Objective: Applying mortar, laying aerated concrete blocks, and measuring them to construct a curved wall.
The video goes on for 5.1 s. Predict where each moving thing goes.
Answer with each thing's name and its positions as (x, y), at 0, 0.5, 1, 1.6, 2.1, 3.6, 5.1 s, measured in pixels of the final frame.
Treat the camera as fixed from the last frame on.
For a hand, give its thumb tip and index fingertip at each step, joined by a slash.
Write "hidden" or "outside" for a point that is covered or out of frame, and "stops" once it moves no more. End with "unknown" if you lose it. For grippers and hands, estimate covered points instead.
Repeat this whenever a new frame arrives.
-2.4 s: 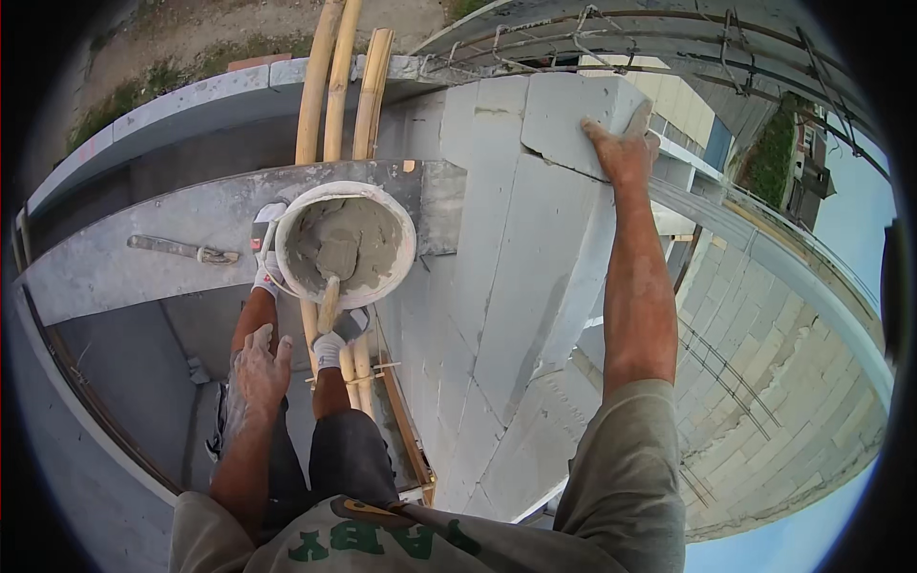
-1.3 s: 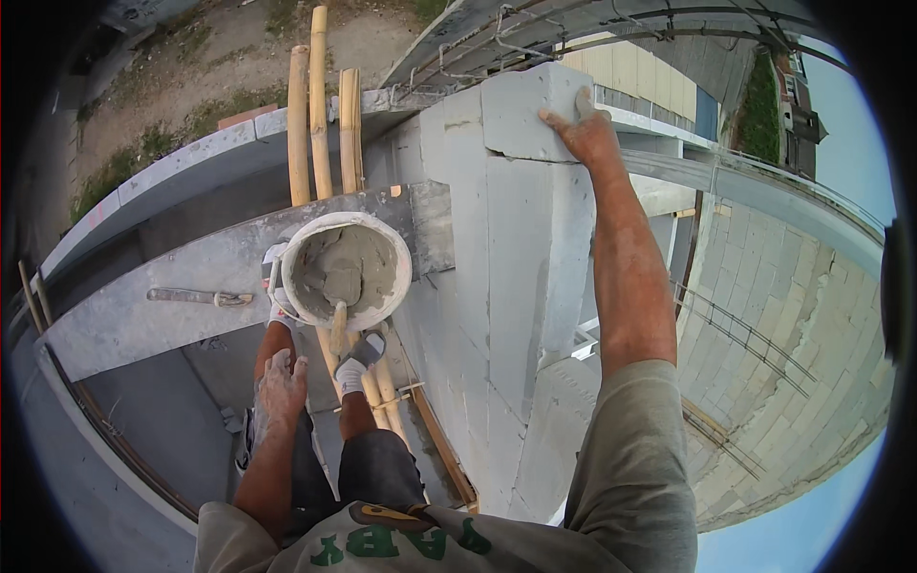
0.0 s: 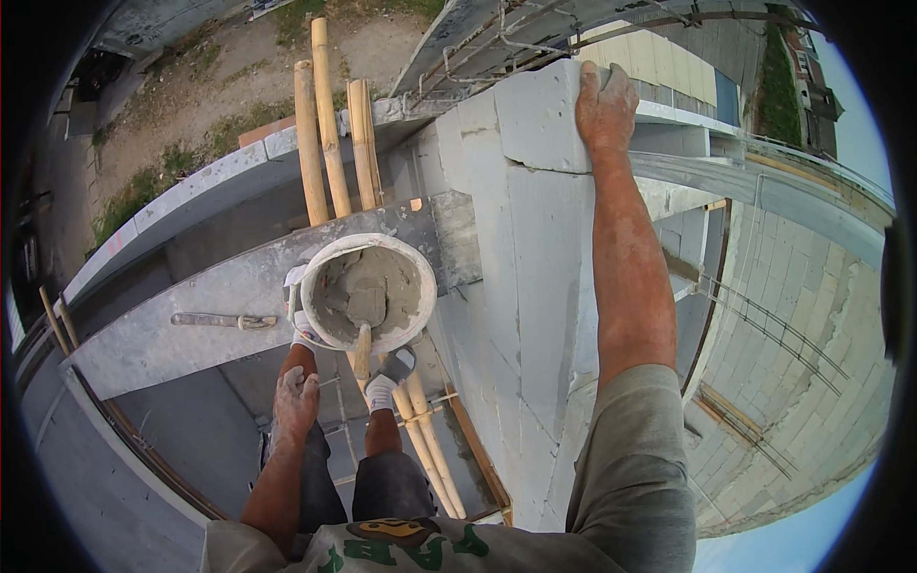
white mortar bucket with trowel: (367, 294) (367, 294) (367, 294) (367, 295) (397, 327) (363, 538) (401, 572)
left hand: (312, 378)/(298, 370) (301, 377)/(288, 369) (300, 368)/(284, 358) (307, 313)/(304, 313) (372, 334)/(376, 338) (587, 492)/(606, 480) (548, 548)/(569, 542)
right hand: (578, 70)/(611, 66) (559, 75)/(599, 58) (574, 77)/(612, 57) (354, 404)/(374, 386) (447, 474)/(452, 464) (355, 546)/(349, 538) outside

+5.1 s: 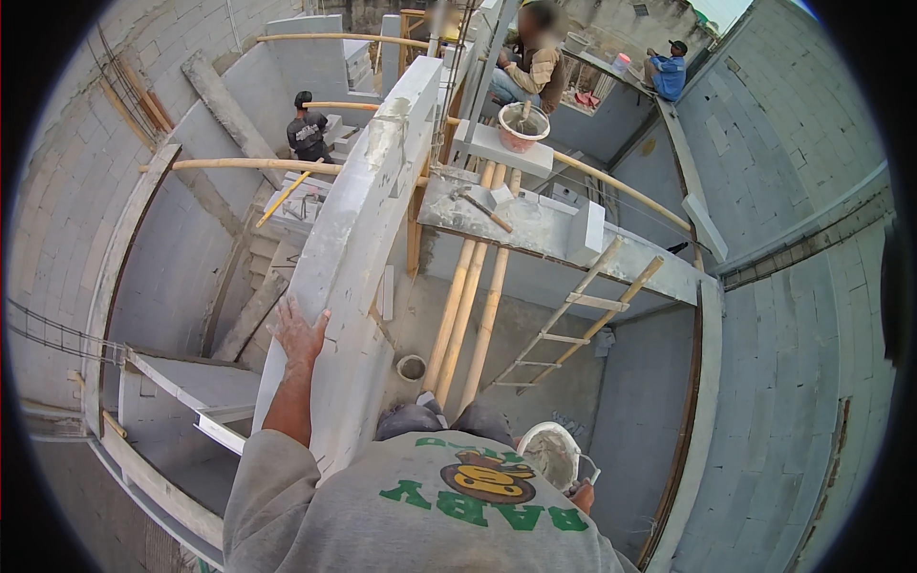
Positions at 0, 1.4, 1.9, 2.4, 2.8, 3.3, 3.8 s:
white mortar bucket with trowel: (549, 457) (548, 209) stops
left hand: (327, 316)/(288, 295) (251, 320)/(237, 338) unknown
right hand: (589, 477)/(576, 482) (568, 196)/(567, 205) (495, 194)/(507, 185) (480, 224)/(487, 213) (476, 220)/(485, 206) (403, 168)/(417, 134) (362, 161)/(340, 133)

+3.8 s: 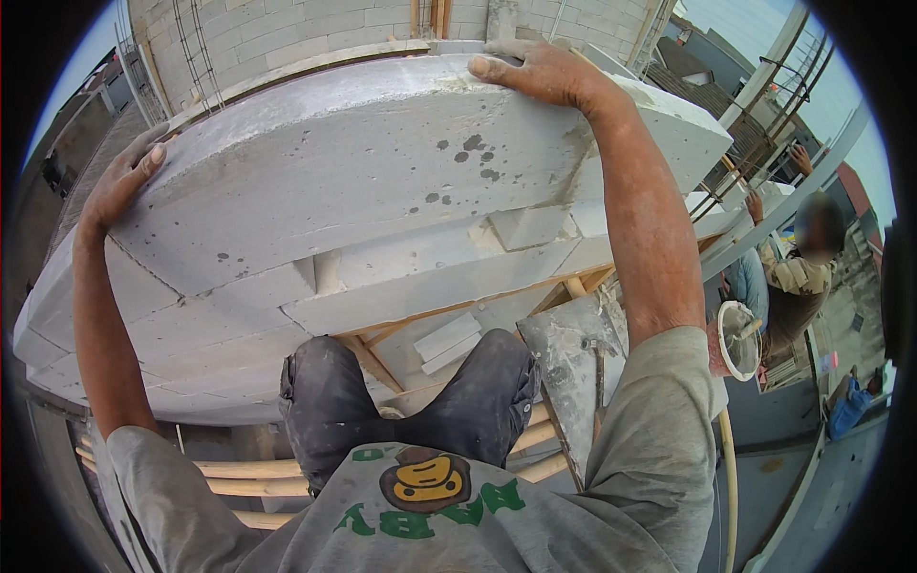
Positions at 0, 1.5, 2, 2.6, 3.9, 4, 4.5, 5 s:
claw hammer with wooden handle: (599, 384) (599, 384) hidden hidden (588, 381) (600, 372) (647, 287) (626, 281)
left hand: (157, 150)/(159, 132) (140, 162)/(134, 176) (127, 170)/(127, 193) (290, 103)/(268, 56) (552, 256)/(537, 224) (517, 270)/(492, 233) (516, 243)/(487, 201) (515, 245)/(484, 196)
right hand: (472, 83)/(500, 49) (279, 184)/(276, 87) (261, 187)/(264, 112) (686, 109)/(693, 104) (577, 382)/(575, 384) (592, 368)/(589, 371) (635, 284)/(632, 291) (605, 286)/(606, 289)

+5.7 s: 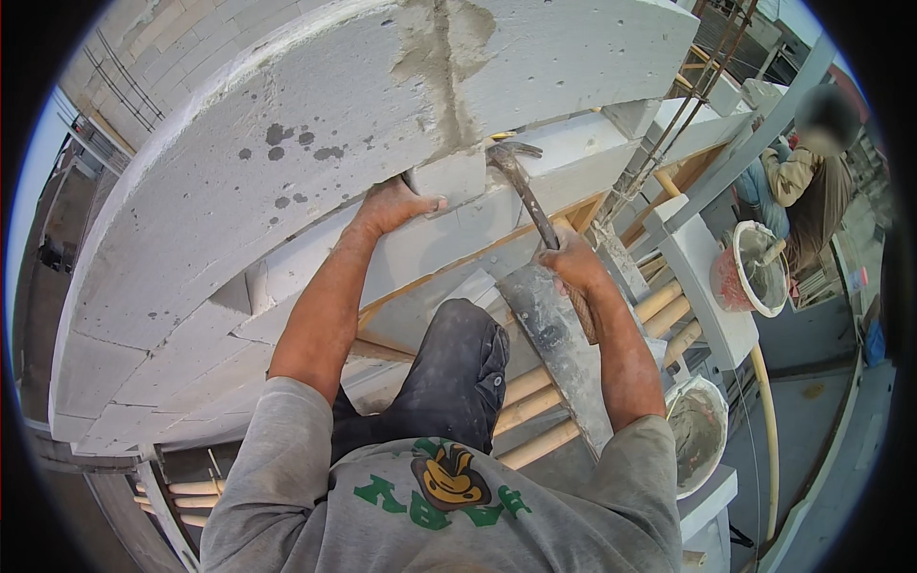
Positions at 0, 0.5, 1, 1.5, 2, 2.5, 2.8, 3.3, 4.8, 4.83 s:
claw hammer with wooden handle: (546, 233) (546, 234) (533, 241) (555, 223) (581, 284) (598, 350) (603, 332) stops
small concrete spacer block: (450, 180) (448, 177) (449, 178) (453, 177) (473, 182) (450, 193) (444, 204) (449, 199) stops
left hand: (444, 206)/(408, 159) (444, 207)/(407, 159) (444, 208)/(410, 162) (446, 206)/(413, 162) (464, 209)/(440, 174) (444, 215)/(416, 182) (443, 222)/(412, 196) (449, 217)/(414, 185) (447, 209)/(411, 176) (446, 208)/(409, 173)
right hand: (540, 248)/(547, 246) (533, 249)/(539, 246) (525, 253)/(530, 252) (538, 234)/(544, 235) (577, 299)/(585, 303) (593, 352)/(610, 344) (587, 91)/outside (490, 63)/outside (519, 54)/outside (516, 52)/outside

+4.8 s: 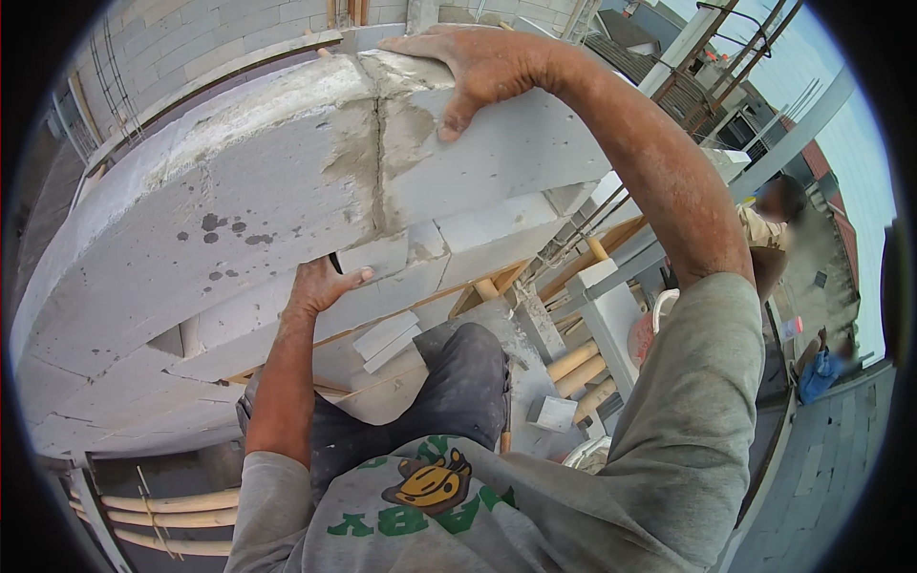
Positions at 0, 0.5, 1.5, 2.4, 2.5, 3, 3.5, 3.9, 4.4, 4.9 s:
large aerated concrete block: (502, 150) (502, 150) (502, 150) (502, 150) (502, 150) (502, 150) (507, 138) (502, 132) stops
left hand: (370, 274)/(339, 231) (365, 275)/(337, 238) (369, 279)/(342, 236) (366, 273)/(336, 228) (366, 275)/(336, 230) (366, 272)/(340, 239) (350, 272)/(326, 236) (342, 303)/(324, 281) (405, 120)/(358, 46) (416, 115)/(399, 28)
right hand: (454, 150)/(389, 48) (452, 141)/(432, 65) (425, 240)/(469, 206) (421, 245)/(429, 220) (406, 248)/(413, 220) (544, 196)/(559, 198) (563, 175)/(535, 146) stops

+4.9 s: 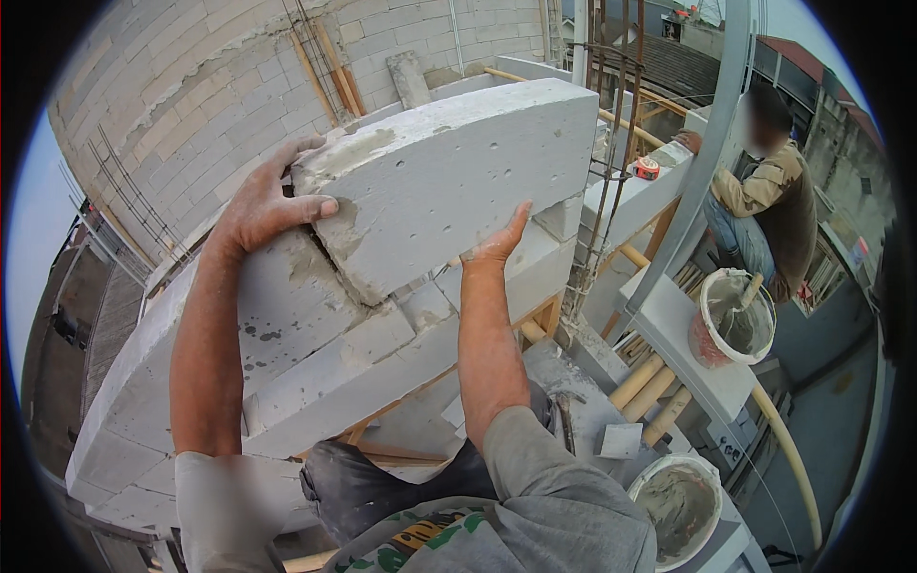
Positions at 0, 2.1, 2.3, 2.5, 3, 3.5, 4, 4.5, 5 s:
large aerated concrete block: (451, 183) (697, 290) (613, 329) (553, 400) (525, 430) (572, 432) (546, 413) (556, 415) (556, 415)
left hand: (333, 215)/(317, 144) (247, 206)/(232, 181) (250, 240)/(236, 212) (256, 247)/(241, 227) unknown
right hand: (530, 200)/(508, 180) (739, 393)/(773, 343) (622, 384)/(716, 327) (564, 412)/(621, 360) (523, 446)/(556, 399) (566, 437)/(601, 396) (502, 374)/(532, 337) (465, 398)/(482, 373) (460, 391)/(471, 374)

